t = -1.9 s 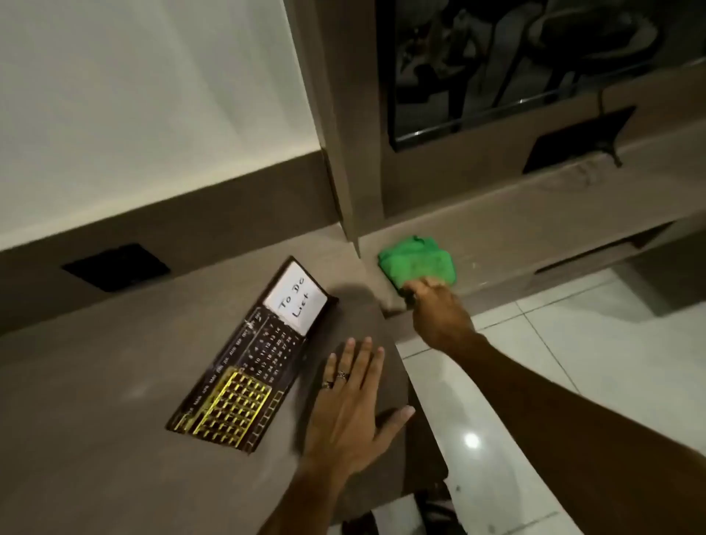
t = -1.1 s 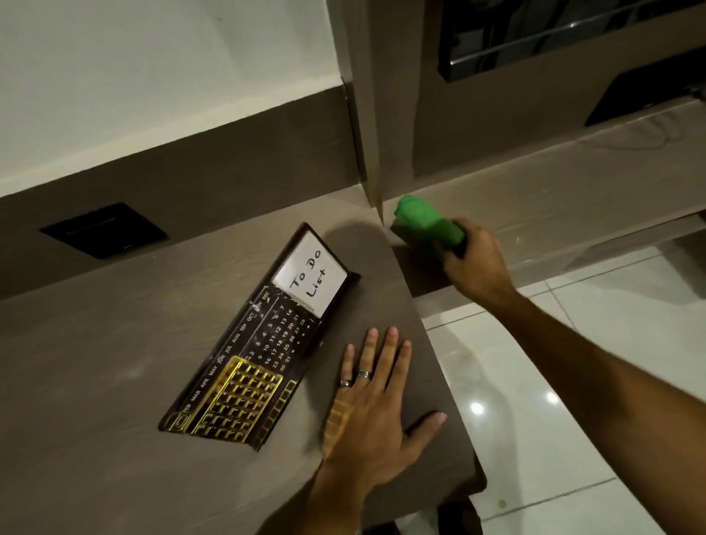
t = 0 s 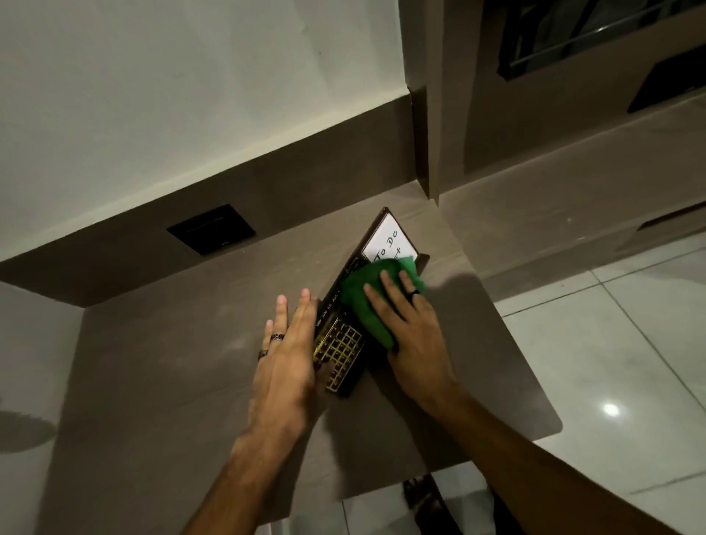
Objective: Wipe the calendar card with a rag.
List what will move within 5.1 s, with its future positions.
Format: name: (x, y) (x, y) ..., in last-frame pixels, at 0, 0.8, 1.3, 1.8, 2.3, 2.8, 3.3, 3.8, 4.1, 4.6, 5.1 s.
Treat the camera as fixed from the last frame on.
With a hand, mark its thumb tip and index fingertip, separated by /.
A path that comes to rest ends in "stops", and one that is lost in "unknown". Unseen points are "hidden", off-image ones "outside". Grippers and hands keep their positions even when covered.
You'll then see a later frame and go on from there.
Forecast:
green rag: (378, 293) (399, 293) (393, 335) (404, 309) (379, 349) (373, 352) (421, 278) (445, 249) (334, 440) (421, 293) (391, 320)
right hand: (384, 335)/(370, 282) (407, 327)/(387, 283) (404, 371)/(369, 344) (413, 338)/(391, 323) (377, 400)/(357, 390) (362, 396)/(354, 394) (423, 311)/(405, 292) (439, 279)/(418, 269) (367, 428)/(328, 417) (429, 293)/(452, 272) (392, 328)/(404, 304)

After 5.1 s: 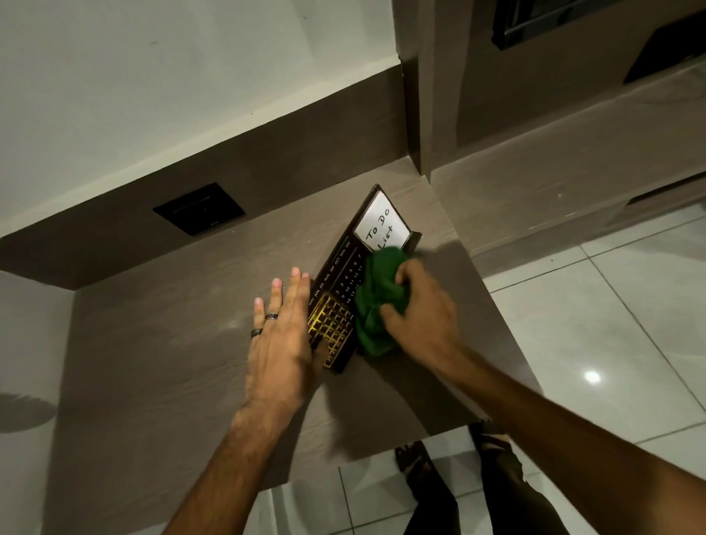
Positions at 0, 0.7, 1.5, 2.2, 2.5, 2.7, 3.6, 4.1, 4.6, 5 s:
green rag: (382, 298) (399, 256) (390, 295) (407, 239) (424, 211) (413, 248) (365, 291) (332, 284) (359, 270) (364, 325)
left hand: (324, 343)/(302, 268) (325, 342)/(302, 270) (341, 330)/(287, 270) (316, 346)/(286, 280) (316, 347)/(286, 281) (314, 346)/(287, 281) (333, 333)/(291, 277) (321, 336)/(289, 280) (327, 343)/(286, 281) (320, 343)/(285, 281)
right hand: (383, 306)/(395, 282) (399, 263)/(410, 243) (391, 316)/(390, 286) (430, 227)/(400, 217) (441, 199)/(419, 193) (430, 233)/(403, 230) (384, 339)/(353, 289) (362, 320)/(313, 290) (381, 306)/(341, 277) (380, 359)/(351, 346)

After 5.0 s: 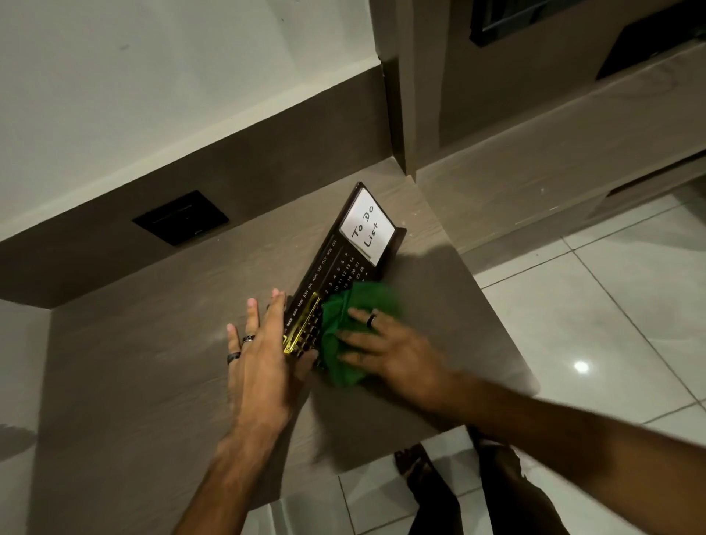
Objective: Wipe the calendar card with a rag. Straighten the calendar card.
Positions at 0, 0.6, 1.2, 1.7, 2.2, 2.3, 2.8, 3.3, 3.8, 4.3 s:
green rag: (357, 329) (351, 373) (388, 249) (507, 162) (461, 194) (463, 195) stops
brown desk calendar with to-do list card: (335, 279) (336, 277) (336, 278) (334, 281) (334, 281) (334, 281) (334, 281) (311, 288) (274, 271) (275, 272)
left hand: (313, 350)/(274, 287) (315, 347)/(273, 286) (320, 347)/(275, 286) (420, 297)/(364, 244) (473, 324)/(429, 278) (474, 321)/(429, 277) (469, 321)/(428, 279) (305, 349)/(256, 287) (255, 333)/(211, 262) (260, 329)/(211, 259)
right hand: (375, 362)/(345, 350) (364, 422)/(334, 398) (417, 278)/(384, 236) (522, 190)/(521, 148) (455, 237)/(441, 205) (457, 230)/(444, 201) (411, 258)/(392, 212) (381, 281)/(385, 246) (347, 280)/(358, 250) (346, 283)/(357, 253)

